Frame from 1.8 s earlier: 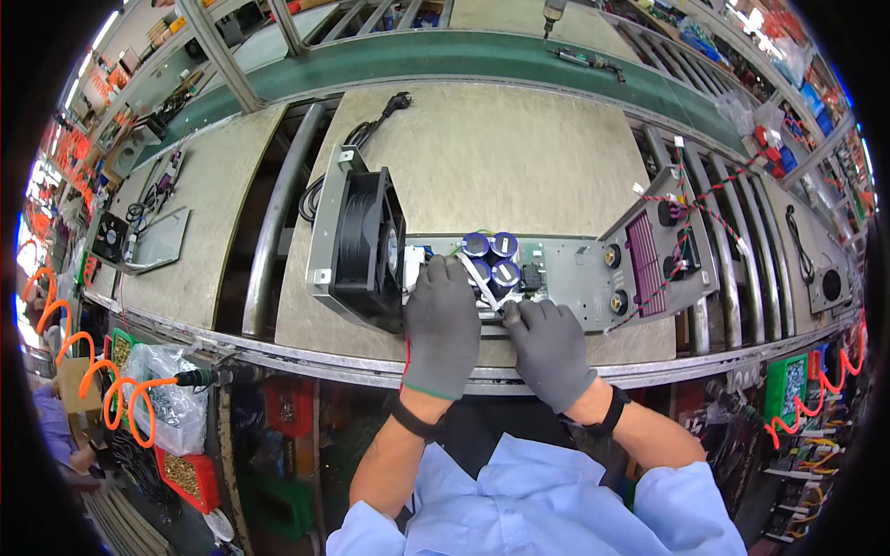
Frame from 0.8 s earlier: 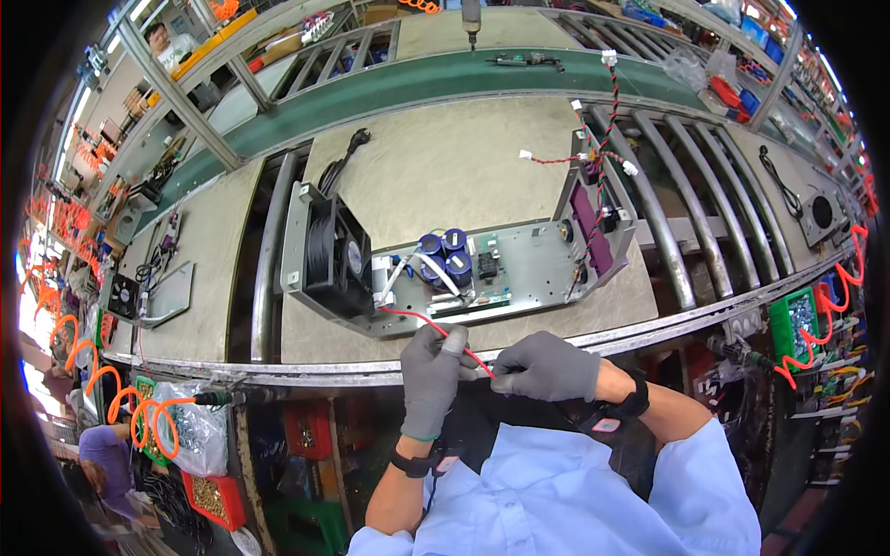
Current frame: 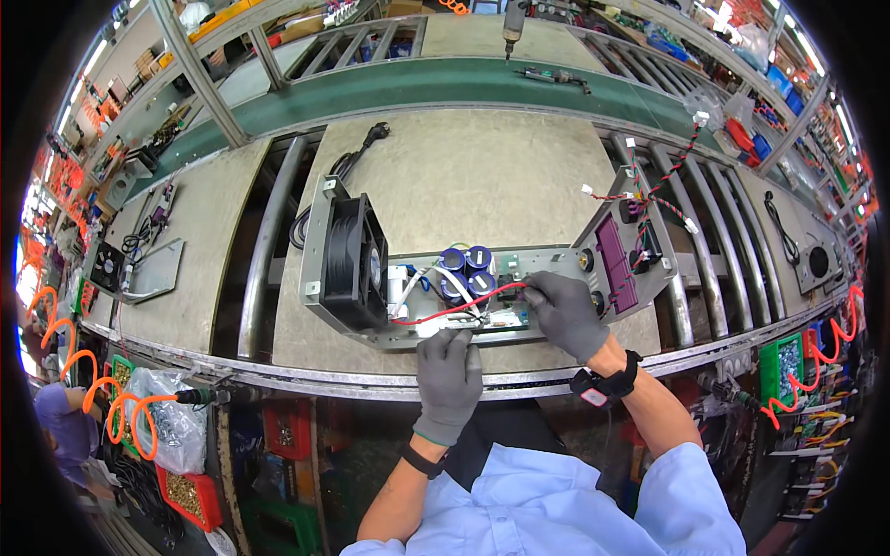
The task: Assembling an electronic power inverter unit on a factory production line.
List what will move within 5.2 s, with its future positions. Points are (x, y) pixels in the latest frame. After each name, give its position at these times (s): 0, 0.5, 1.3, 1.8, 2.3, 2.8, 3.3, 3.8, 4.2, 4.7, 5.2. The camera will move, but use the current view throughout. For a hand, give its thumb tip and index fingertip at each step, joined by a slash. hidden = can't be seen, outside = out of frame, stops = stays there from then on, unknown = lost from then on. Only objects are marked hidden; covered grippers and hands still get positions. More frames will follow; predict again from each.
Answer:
black sleeved cable with white connector: hidden hidden hidden hidden (718, 439) (800, 446) (609, 126) (589, 184) (593, 194) (585, 203) (594, 213)
left hand: (471, 351)/(467, 333) (470, 350)/(466, 334) (438, 319)/(411, 280) (465, 360)/(448, 335) (435, 348)/(428, 324) (458, 343)/(449, 332) (471, 346)/(467, 337) (471, 350)/(468, 344) (467, 356)/(466, 342) (464, 355)/(463, 343) (455, 368)/(467, 346)
right hand: (527, 291)/(525, 284) (519, 296)/(522, 294) (618, 425)/(620, 418) (684, 425)/(686, 439) (712, 447)/(712, 447) (805, 429)/(806, 421) (417, 261)/(414, 249) (505, 261)/(504, 250) (502, 269)/(500, 263) (488, 271)/(490, 262) (487, 268)/(494, 260)

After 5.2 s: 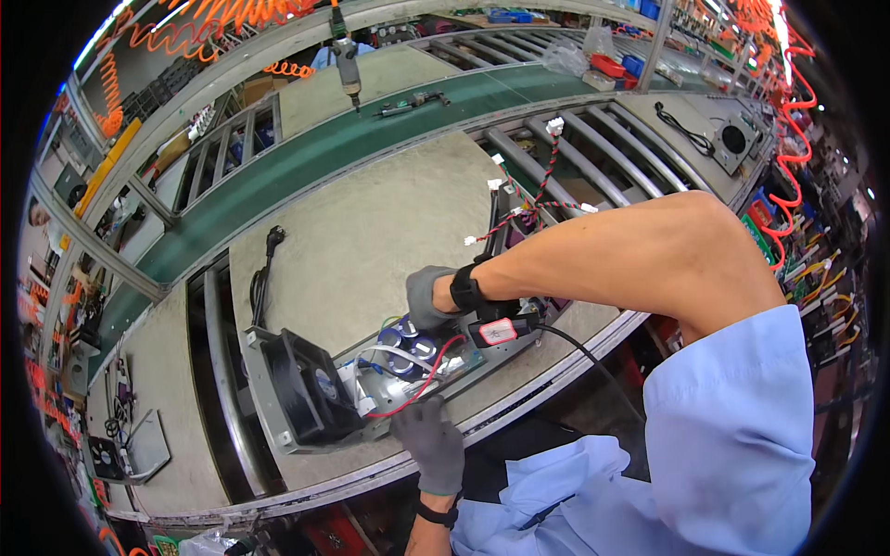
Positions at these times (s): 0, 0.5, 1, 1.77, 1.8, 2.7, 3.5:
grey metal inverter chassis with fan: (424, 356) (422, 350) (428, 352) (421, 349) (421, 349) (434, 334) (473, 407)
black sleeved cable with white connector: (496, 222) (497, 202) (449, 243) (430, 261) stops
left hand: (440, 422)/(439, 400) (439, 406)/(438, 389) (435, 416)/(400, 399) (362, 454)/(334, 445) (356, 453)/(329, 443) (374, 430)/(351, 423) (396, 439)/(365, 432)
right hand: (423, 321)/(426, 310) (429, 306)/(427, 292) (414, 301)/(426, 300) (545, 358)/(544, 346) (549, 351)/(549, 339) (543, 335)/(553, 316) (745, 342)/(751, 338)

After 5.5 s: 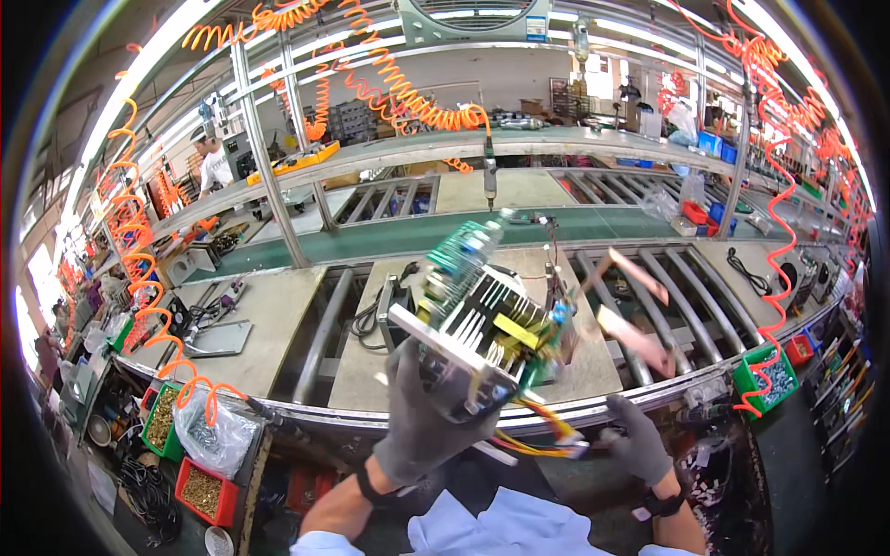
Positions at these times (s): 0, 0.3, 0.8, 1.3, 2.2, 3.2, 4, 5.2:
green circuit board assembly with heatsinks: (480, 313) (501, 367) (505, 334) (506, 339) (453, 377) (414, 303) (460, 268) (498, 302)
left hand: (489, 406)/(420, 337) (489, 415)/(501, 379) (347, 400)/(394, 363) (458, 410)/(471, 404) (371, 402)/(411, 377) (348, 357)/(386, 330) (402, 291)/(433, 290) (472, 312)/(480, 325)
right hand: (593, 440)/(609, 394) (553, 427)/(536, 409) (574, 389)/(551, 374) (556, 399)/(543, 383) (502, 420)/(487, 398) (538, 303)/(541, 296) (587, 263)/(566, 268) (603, 262)/(580, 266)

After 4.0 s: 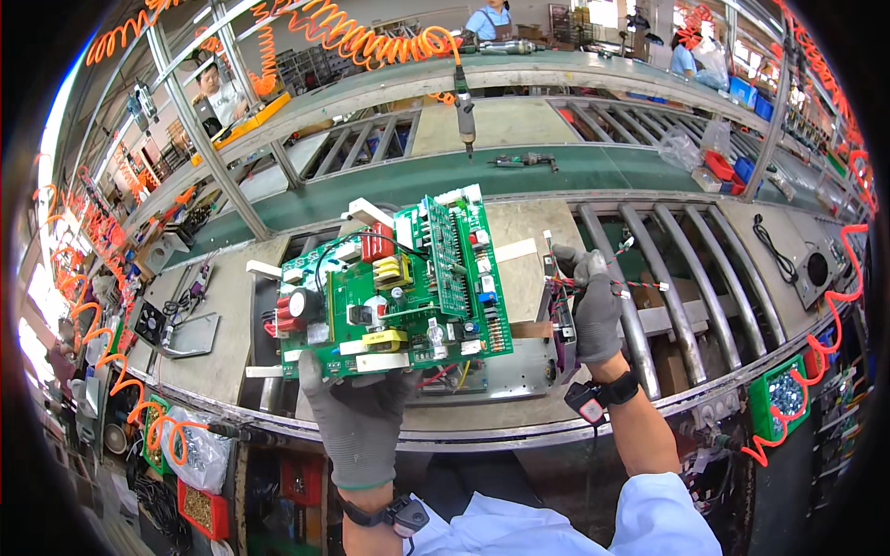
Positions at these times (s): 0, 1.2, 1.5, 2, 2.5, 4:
green circuit board assembly with heatsinks: (389, 292) (462, 314) (465, 316) (478, 311) (461, 311) (482, 326)
left hand: (300, 352)/(355, 324) (418, 340)/(440, 340) (425, 338)/(440, 345) (448, 331)/(448, 341) (448, 328)/(461, 342) (430, 396)/(425, 397)
right hand: (592, 254)/(561, 257) (614, 253)/(581, 255) (614, 248)/(580, 249) (602, 250)/(576, 248) (441, 356)/(434, 290) (432, 376)/(420, 302)

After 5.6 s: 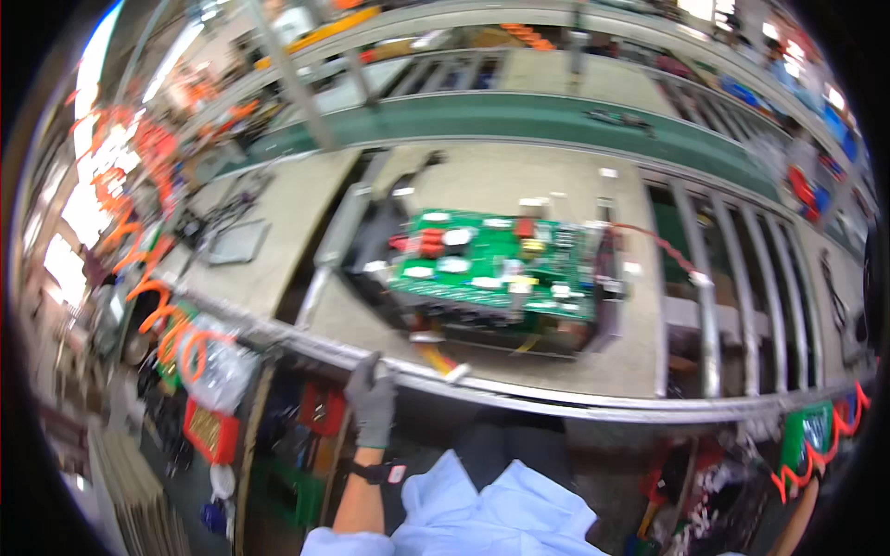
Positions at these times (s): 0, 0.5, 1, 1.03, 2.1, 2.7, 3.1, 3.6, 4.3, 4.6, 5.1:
pneumatic screwdriver with orange coiled hose: (264, 347) (268, 349) (282, 357) (282, 365) (484, 430) (490, 433) (473, 426) (458, 405) (505, 389) stops
left hand: (380, 365)/(381, 353) (269, 366)/(289, 361) (292, 349)/(293, 359) (298, 353)/(301, 363) (482, 440)/(489, 426) (496, 454)/(503, 435) (504, 445)/(505, 434) (520, 421)/(518, 405) (553, 404)/(546, 388) stops

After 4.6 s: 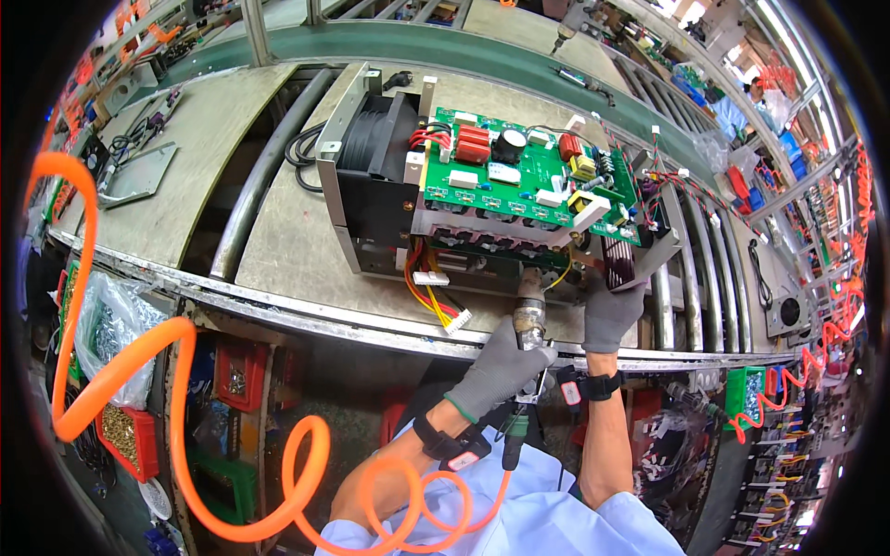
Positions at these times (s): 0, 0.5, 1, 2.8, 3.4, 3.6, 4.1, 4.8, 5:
pneumatic screwdriver with orange coiled hose: (528, 338) (529, 340) (527, 346) (553, 343) (554, 336) (557, 337) (550, 338) (530, 338) (528, 341)
left hand: (547, 352)/(533, 333) (554, 351)/(537, 337) (552, 352)/(539, 344) (566, 314)/(562, 308) (563, 303)/(560, 305) (568, 303)/(564, 306) (562, 305)/(560, 306) (550, 300)/(547, 307) (551, 306)/(547, 312)
right hand: (592, 267)/(623, 259) (595, 267)/(622, 262) (581, 283)/(609, 262) (565, 302)/(589, 275) (560, 306)/(577, 280) stops

